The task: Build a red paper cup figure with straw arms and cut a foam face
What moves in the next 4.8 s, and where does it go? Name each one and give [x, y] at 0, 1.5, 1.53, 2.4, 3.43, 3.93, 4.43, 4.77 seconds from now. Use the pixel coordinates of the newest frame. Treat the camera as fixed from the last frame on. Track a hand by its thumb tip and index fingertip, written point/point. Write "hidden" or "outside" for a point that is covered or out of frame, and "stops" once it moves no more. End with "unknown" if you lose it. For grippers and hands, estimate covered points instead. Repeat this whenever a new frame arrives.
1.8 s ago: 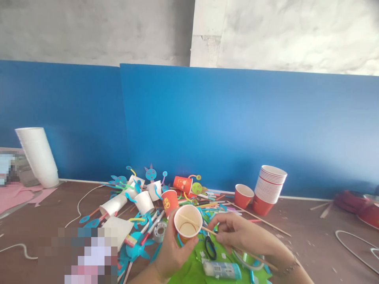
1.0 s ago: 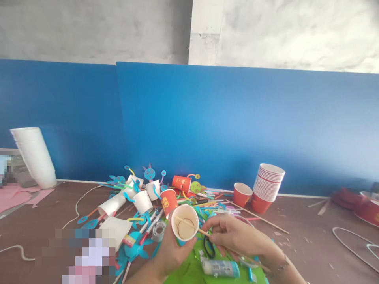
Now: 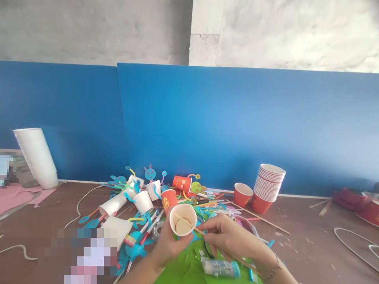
red paper cup with gold print: [182, 221] [184, 223] [184, 224] [189, 225] [185, 219] [180, 220] [183, 217] [186, 219]
wooden stick: [214, 242] [215, 206] [215, 206] hidden hidden hidden [224, 215] [215, 230]
black-handled scissors: [208, 243] [215, 230] [216, 230] [206, 241] [215, 238] stops
left hand: [191, 231]/[184, 209] [189, 224]/[181, 207] [191, 226]/[181, 207] [196, 237]/[188, 213] [190, 225]/[179, 209] [187, 220]/[180, 206] [190, 224]/[179, 205] [191, 226]/[180, 207]
right hand: [204, 240]/[192, 238] [220, 227]/[204, 207] [221, 226]/[204, 205] [211, 232]/[191, 221] [225, 231]/[206, 219] unknown

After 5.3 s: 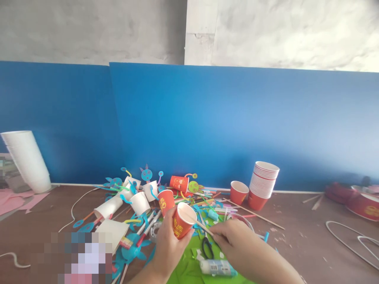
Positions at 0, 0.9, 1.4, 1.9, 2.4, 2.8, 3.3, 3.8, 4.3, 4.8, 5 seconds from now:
red paper cup with gold print: [184, 220] [179, 217] [179, 217] [175, 213] [186, 225] [191, 226] [184, 224] [183, 222] [183, 224] [183, 228] [184, 229]
wooden stick: [210, 230] [207, 231] [206, 236] [210, 235] [199, 232] [192, 230] [179, 212] [203, 208] [228, 200] [208, 217] [207, 216]
left hand: [188, 227]/[178, 208] [184, 222]/[171, 207] [183, 222]/[174, 206] [179, 218]/[170, 203] [184, 225]/[181, 211] [198, 236]/[187, 210] [194, 232]/[181, 212] [193, 231]/[185, 214] [178, 218]/[187, 219] [179, 219]/[190, 228] [179, 219]/[190, 229]

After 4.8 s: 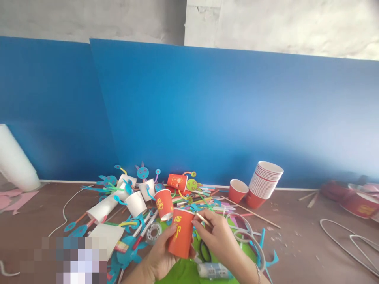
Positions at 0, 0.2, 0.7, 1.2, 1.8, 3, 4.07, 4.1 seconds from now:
red paper cup with gold print: [181, 234] [181, 234] [182, 239] [183, 243] [183, 240] [184, 259] [175, 236] [176, 235]
wooden stick: [207, 222] [206, 221] [209, 227] [208, 232] [206, 229] [216, 258] [221, 232] [224, 231]
left hand: [177, 224]/[188, 232] [177, 223]/[188, 233] [178, 226]/[190, 243] [179, 229]/[192, 248] [178, 228]/[190, 244] [179, 247]/[191, 257] [181, 250]/[169, 217] [181, 250]/[169, 218]
right hand: [195, 221]/[194, 226] [196, 223]/[192, 214] [199, 231]/[204, 238] [198, 244]/[197, 246] [195, 239]/[194, 238] [197, 268]/[202, 269] [217, 235]/[208, 228] [219, 233]/[210, 227]

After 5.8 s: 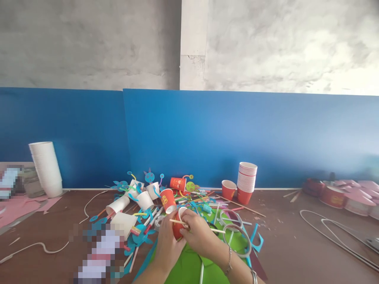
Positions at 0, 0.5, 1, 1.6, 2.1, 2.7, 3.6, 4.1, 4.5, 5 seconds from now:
wooden stick: [197, 226] [197, 226] [196, 226] [196, 227] [191, 215] [196, 199] [190, 210] [190, 207] [191, 204] [197, 210]
left hand: [181, 231]/[177, 211] [182, 231]/[178, 211] [181, 231]/[177, 212] [182, 230]/[177, 213] [186, 229]/[177, 210] [177, 217]/[180, 210] [187, 229]/[178, 210] [186, 230]/[176, 209] [186, 231]/[177, 209] [188, 233]/[179, 212]
right hand: [186, 231]/[185, 233] [184, 230]/[183, 234] [182, 232]/[178, 233] [181, 230]/[179, 233] [183, 219]/[181, 215] [194, 203]/[190, 209] [188, 214]/[185, 214] [191, 211]/[191, 217] [192, 208]/[191, 216] [203, 214]/[196, 212]

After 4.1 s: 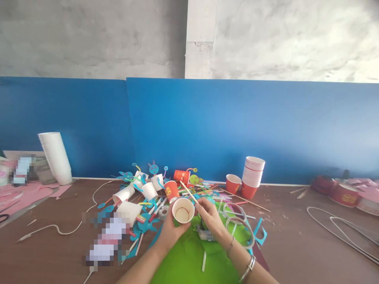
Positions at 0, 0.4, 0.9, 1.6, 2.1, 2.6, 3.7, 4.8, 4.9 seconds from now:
red paper cup with gold print: [183, 211] [183, 212] [185, 212] [177, 211] [171, 206] [164, 204] [165, 203] [172, 195] [172, 195]
wooden stick: [194, 199] [195, 196] [201, 202] stops
black-handled scissors: [202, 222] [202, 222] [202, 222] [204, 216] [201, 217] [188, 219] [189, 216] [187, 213] [186, 213]
left hand: [189, 221]/[180, 201] [190, 222]/[181, 201] [192, 223]/[183, 203] [174, 201]/[180, 203] [166, 199]/[172, 199] [159, 197]/[165, 195] [164, 197]/[164, 194] [173, 191]/[171, 189] [173, 191]/[171, 189]
right hand: [195, 203]/[195, 209] [195, 200]/[195, 208] [206, 207]/[199, 204] [212, 213]/[203, 206] [205, 213]/[196, 198] [183, 218]/[178, 219] [185, 219]/[180, 225] [189, 214]/[185, 208] [190, 217]/[185, 206]

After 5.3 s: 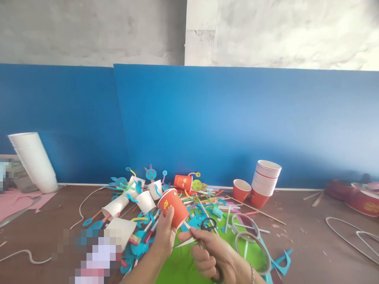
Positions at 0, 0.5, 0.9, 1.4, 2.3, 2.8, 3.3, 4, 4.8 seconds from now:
red paper cup with gold print: [174, 209] [171, 207] [172, 206] [187, 219] [190, 225] [193, 230] [192, 228] [193, 224] [157, 198]
wooden stick: [205, 211] [205, 211] [205, 211] [225, 191] [214, 220] [216, 224] [217, 223] [206, 231] [198, 217]
black-handled scissors: [200, 240] [194, 242] [197, 232] [196, 248] stops
left hand: [173, 205]/[173, 199] [169, 200]/[169, 196] [183, 212]/[173, 199] [192, 225]/[186, 205] [198, 231]/[192, 212] [200, 235]/[194, 215] [198, 232]/[191, 214] [199, 230]/[190, 210] [156, 192]/[158, 188]
right hand: [190, 230]/[179, 241] [202, 238]/[194, 224] [210, 225]/[204, 222] [217, 203]/[213, 205] [201, 220]/[195, 220] [199, 223]/[195, 226] [200, 224]/[194, 226] [200, 227]/[199, 232] [217, 226]/[222, 244]

